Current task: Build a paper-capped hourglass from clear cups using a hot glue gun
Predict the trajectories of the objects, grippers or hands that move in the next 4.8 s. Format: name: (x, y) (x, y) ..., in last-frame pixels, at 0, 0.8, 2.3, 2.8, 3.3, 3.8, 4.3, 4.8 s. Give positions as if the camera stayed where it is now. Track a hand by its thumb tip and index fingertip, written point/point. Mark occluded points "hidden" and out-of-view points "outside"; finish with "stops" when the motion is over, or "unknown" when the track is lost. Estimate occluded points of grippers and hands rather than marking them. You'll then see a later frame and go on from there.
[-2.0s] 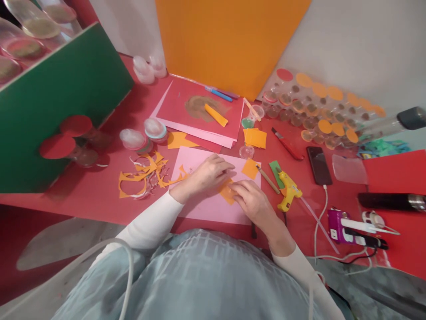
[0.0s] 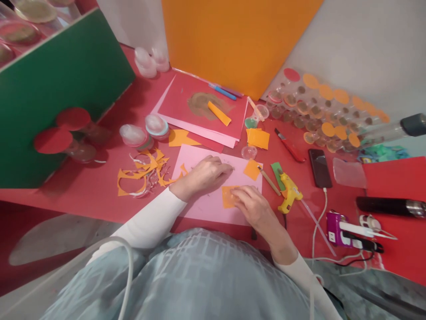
right hand: (235, 197)/(227, 194) (233, 199)/(226, 192) (228, 196)/(229, 194) (224, 193)/(227, 189) stops

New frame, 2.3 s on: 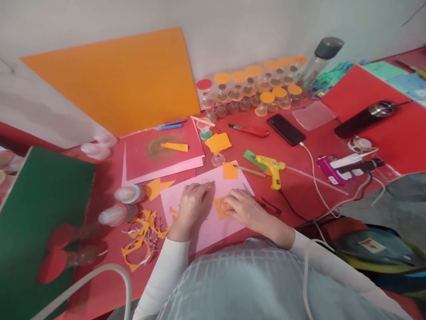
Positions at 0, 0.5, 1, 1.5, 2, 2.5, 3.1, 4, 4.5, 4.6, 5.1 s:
right hand: (224, 209)/(223, 208) (220, 209)/(220, 204) (220, 210)/(217, 204) (221, 209)/(217, 206) (220, 210)/(219, 207) (220, 208)/(219, 207) (220, 208)/(219, 206) (220, 209)/(218, 207) (220, 208)/(216, 204) (221, 209)/(215, 202) (221, 209)/(217, 209)

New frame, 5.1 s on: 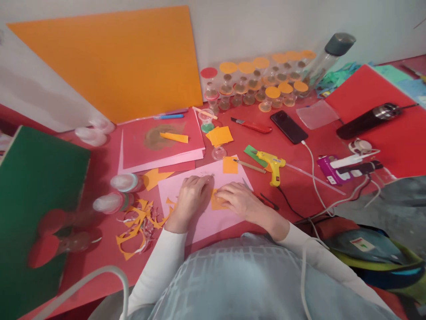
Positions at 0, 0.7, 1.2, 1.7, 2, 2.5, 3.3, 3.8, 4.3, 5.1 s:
clear cup with orange paper square: (218, 198) (220, 191) (215, 184) (214, 183) (215, 183) (215, 184) (207, 182) stops
left hand: (207, 182)/(210, 181) (211, 184)/(208, 171) (218, 189)/(208, 168) (218, 191)/(208, 168) (218, 191)/(208, 167) (219, 190)/(207, 167) (213, 183)/(197, 164) (212, 184)/(196, 163) (211, 184)/(197, 163) (214, 187)/(201, 165)
right hand: (219, 203)/(215, 202) (224, 193)/(217, 190) (218, 192)/(216, 173) (215, 193)/(215, 170) (215, 193)/(216, 173) (215, 192)/(217, 176) (236, 194)/(232, 181) (249, 191)/(238, 181) stops

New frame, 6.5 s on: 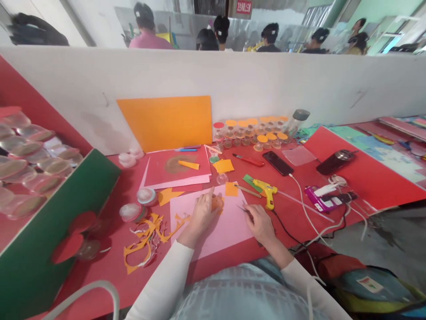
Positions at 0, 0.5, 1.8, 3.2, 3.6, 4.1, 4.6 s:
yellow hot glue gun: (267, 190) (267, 190) (269, 191) (269, 199) (264, 199) (251, 200) (248, 203)
left hand: (215, 206)/(214, 189) (215, 206)/(214, 189) (219, 209)/(215, 189) (220, 208)/(216, 190) (222, 210)/(216, 192) (222, 210)/(217, 200) (222, 210)/(218, 201)
right hand: (247, 212)/(241, 207) (247, 211)/(241, 207) (271, 202)/(273, 203) (268, 214)/(272, 210) (259, 213)/(262, 209) (247, 213)/(253, 217) (243, 215)/(245, 213)

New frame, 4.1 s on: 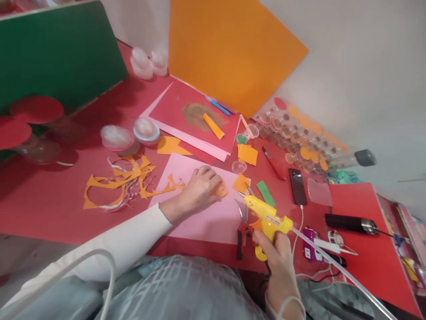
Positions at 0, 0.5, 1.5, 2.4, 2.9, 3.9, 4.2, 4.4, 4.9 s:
yellow hot glue gun: (268, 219) (256, 214) (251, 213) (252, 215) (252, 214) (253, 214) (253, 216) stops
right hand: (253, 227)/(253, 231) (243, 222)/(242, 217) (242, 221)/(239, 218) (240, 223)/(240, 219) (240, 221)/(238, 219) (241, 221)/(239, 218) (241, 224)/(240, 221) (240, 226)/(241, 222) (240, 227)/(240, 223)

